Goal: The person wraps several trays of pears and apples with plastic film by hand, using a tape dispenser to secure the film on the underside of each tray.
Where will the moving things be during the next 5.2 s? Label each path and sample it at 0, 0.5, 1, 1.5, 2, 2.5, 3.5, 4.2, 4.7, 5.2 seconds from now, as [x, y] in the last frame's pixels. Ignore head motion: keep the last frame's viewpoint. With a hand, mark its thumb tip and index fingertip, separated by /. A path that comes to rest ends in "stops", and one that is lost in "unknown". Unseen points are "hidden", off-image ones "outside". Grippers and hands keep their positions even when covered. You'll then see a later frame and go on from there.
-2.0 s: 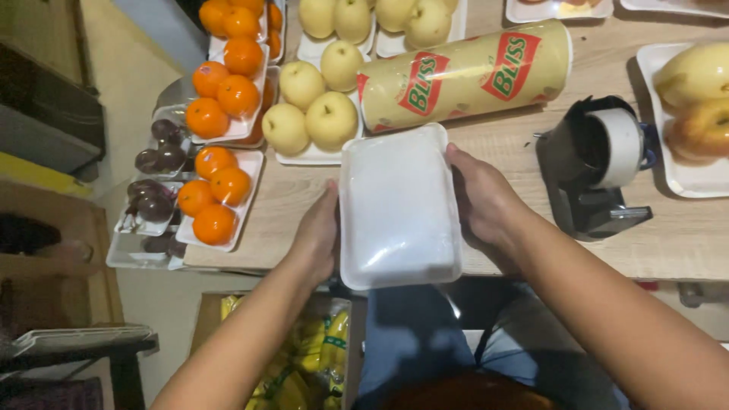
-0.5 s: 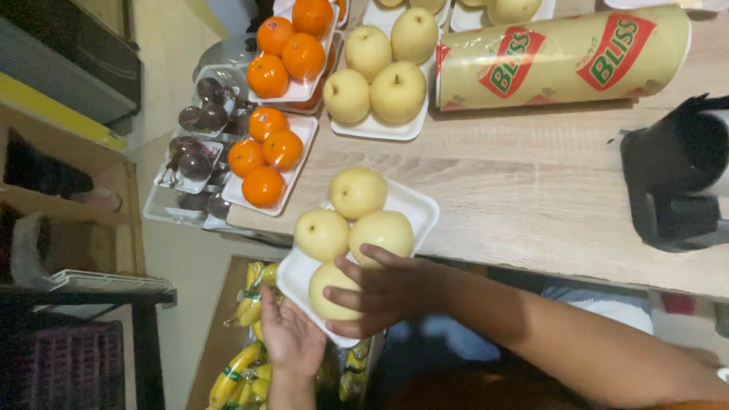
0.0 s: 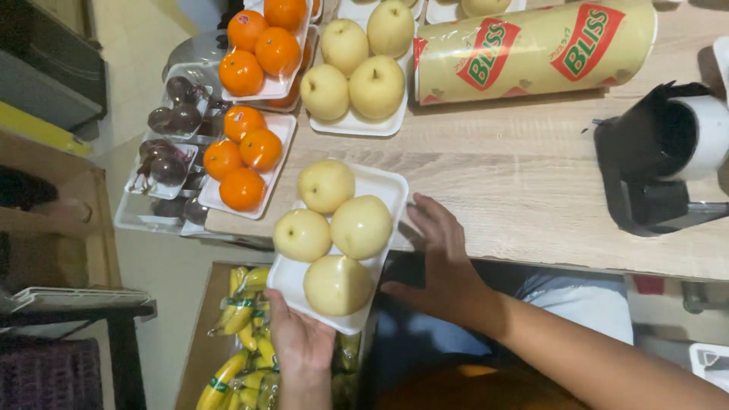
white foam tray of four yellow pears: [338, 245] [319, 215] stops
black tape dispenser: [658, 159] [658, 159] [651, 168] [647, 183] [575, 214] [507, 165] stops
white foam tray of two pears and two apples: [722, 63] [722, 63] [722, 63] [722, 63] [722, 63] [722, 63] outside outside outside outside
left hand: [268, 289]/[295, 262] [262, 271]/[283, 233] [272, 292]/[266, 277] [503, 286]/[495, 277] [634, 294]/[601, 246] [538, 239]/[510, 224] outside/[715, 112] outside [676, 202]/[638, 169] [670, 219]/[619, 170]
right hand: [383, 288]/[408, 223] [611, 231]/[702, 202] [643, 226]/[694, 204] [656, 250]/[695, 224] [625, 284]/[634, 237] [572, 366]/[588, 331] outside outside outside outside

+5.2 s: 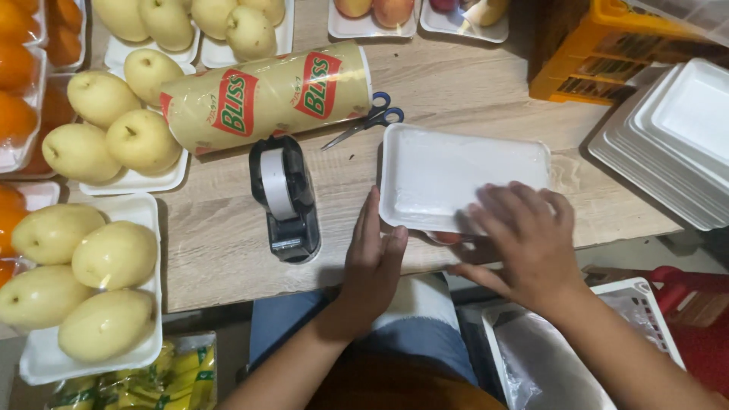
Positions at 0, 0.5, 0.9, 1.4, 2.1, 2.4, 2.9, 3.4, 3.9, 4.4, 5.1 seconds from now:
white foam tray of two pears and two apples: [465, 182] [474, 195] [474, 195] [474, 195] [474, 195] [474, 195] [474, 195] [474, 195] [476, 199] [472, 197] [468, 193]
strip of clear tape: hidden hidden hidden hidden [334, 320] [338, 323] [350, 324] [486, 227] [461, 218] [460, 223] [475, 225]
left hand: [399, 232]/[370, 191] [317, 297]/[275, 275] [304, 254]/[285, 242] [304, 257]/[289, 246] [298, 260]/[277, 247] [302, 261]/[308, 267] [307, 275]/[309, 281] [411, 273]/[417, 229] [401, 254]/[400, 215] stops
right hand: [464, 252]/[483, 201] [445, 281]/[438, 273] [297, 220]/[293, 233] [298, 237]/[296, 244] [364, 399]/outside [366, 378]/[370, 396] [392, 367]/[408, 383] [553, 236]/[588, 263] [513, 212]/[565, 238] [506, 222]/[569, 239] [551, 230]/[558, 236]

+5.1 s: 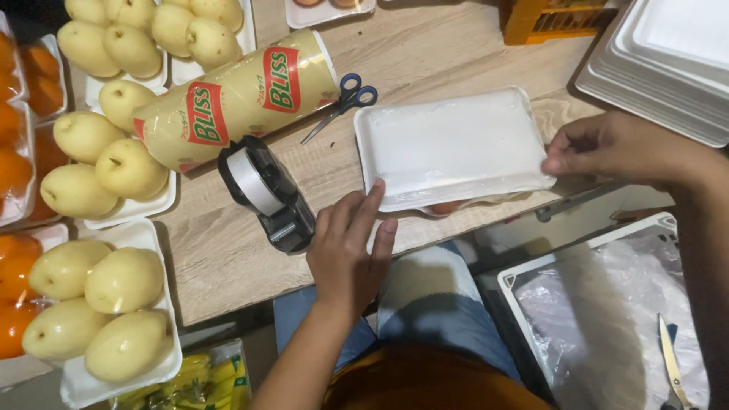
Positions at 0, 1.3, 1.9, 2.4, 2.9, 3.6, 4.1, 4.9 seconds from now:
strip of clear tape: hidden hidden hidden hidden [292, 266] [345, 326] [361, 295] [449, 225]
left hand: [388, 219]/[380, 184] [325, 281]/[299, 257] [295, 249]/[283, 234] [295, 246]/[285, 238] [296, 248]/[283, 235] [288, 248]/[306, 254] [306, 235]/[310, 238] [354, 257]/[356, 201]
right hand: [543, 170]/[553, 175] [370, 232]/[379, 177] [311, 277]/[320, 219] [281, 222]/[280, 224] [289, 291]/[295, 297] [375, 402]/[377, 408] [418, 348]/[413, 355] [551, 222]/[549, 249]

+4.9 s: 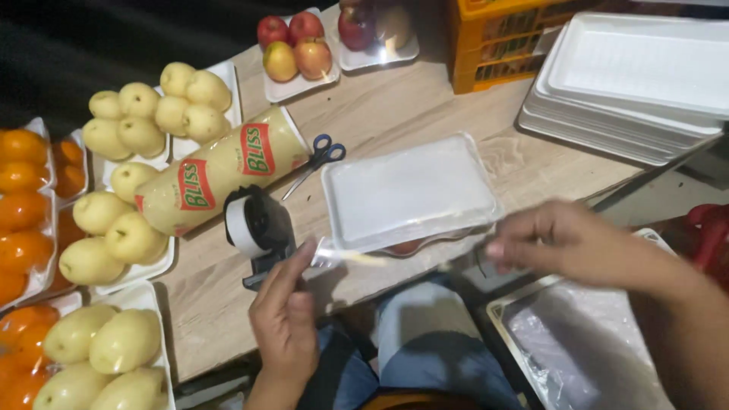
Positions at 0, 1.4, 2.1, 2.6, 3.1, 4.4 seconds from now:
black tape dispenser: [260, 237] [260, 237] [260, 237] [255, 210] [268, 230] [267, 230]
white foam tray of two pears and two apples: [410, 196] [418, 189] [423, 187] [421, 188] [418, 190] [426, 209]
strip of clear tape: [393, 259] [402, 152] hidden hidden hidden hidden
left hand: [299, 295]/[311, 245] [359, 195]/[345, 170] [346, 192]/[343, 169] [315, 191]/[289, 155] [324, 252]/[296, 219] [304, 176]/[382, 159]
right hand: [490, 248]/[496, 273] [451, 145]/[499, 152] [347, 220]/[352, 161] [338, 222]/[341, 166] [319, 213]/[322, 164] [460, 299]/[456, 250]

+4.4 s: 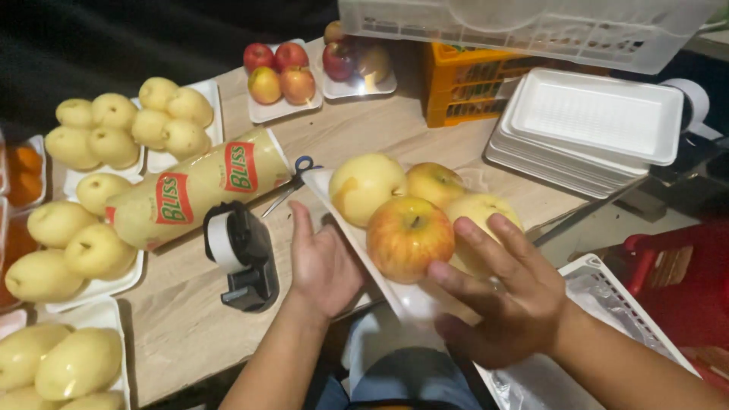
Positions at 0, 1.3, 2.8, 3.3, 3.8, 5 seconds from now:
black tape dispenser: [241, 256] [241, 256] [241, 256] [237, 263] [184, 279] [178, 284]
white foam tray of two pears and two apples: [412, 233] [453, 212] stops
white foam tray of four red and yellow apples: [281, 80] [275, 80] [270, 67] [321, 60] [325, 181] [319, 245]
right hand: [444, 317]/[442, 271] [299, 94]/[312, 79] [240, 26]/[260, 37] outside [318, 202]/[313, 147] [266, 317]/[263, 289]

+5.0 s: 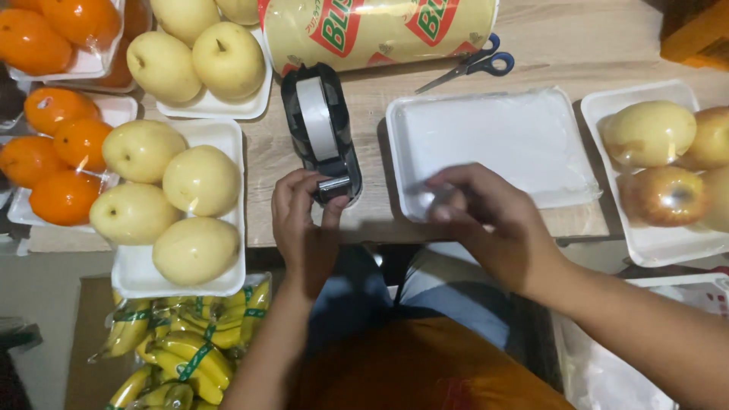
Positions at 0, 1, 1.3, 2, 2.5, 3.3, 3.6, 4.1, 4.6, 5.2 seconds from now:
strip of clear tape: hidden [354, 295] [357, 277] [382, 269] [513, 211] [491, 203] [502, 199] [499, 201] hidden hidden
left hand: [343, 193]/[326, 182] [328, 196]/[321, 182] [309, 201]/[325, 220] [314, 216]/[314, 221] [444, 279]/[443, 228] [431, 246]/[424, 208] [423, 239]/[422, 206] [422, 240]/[419, 205] [420, 232]/[423, 202] [336, 222]/[341, 230]
right hand: [438, 210]/[436, 178] [375, 381]/[380, 397] [388, 359]/[385, 370] [442, 331]/[446, 333] [592, 191]/[616, 203] [553, 199]/[621, 182] [576, 190]/[622, 194] [553, 233]/[635, 175] [414, 253]/[438, 189] [409, 258]/[428, 193]

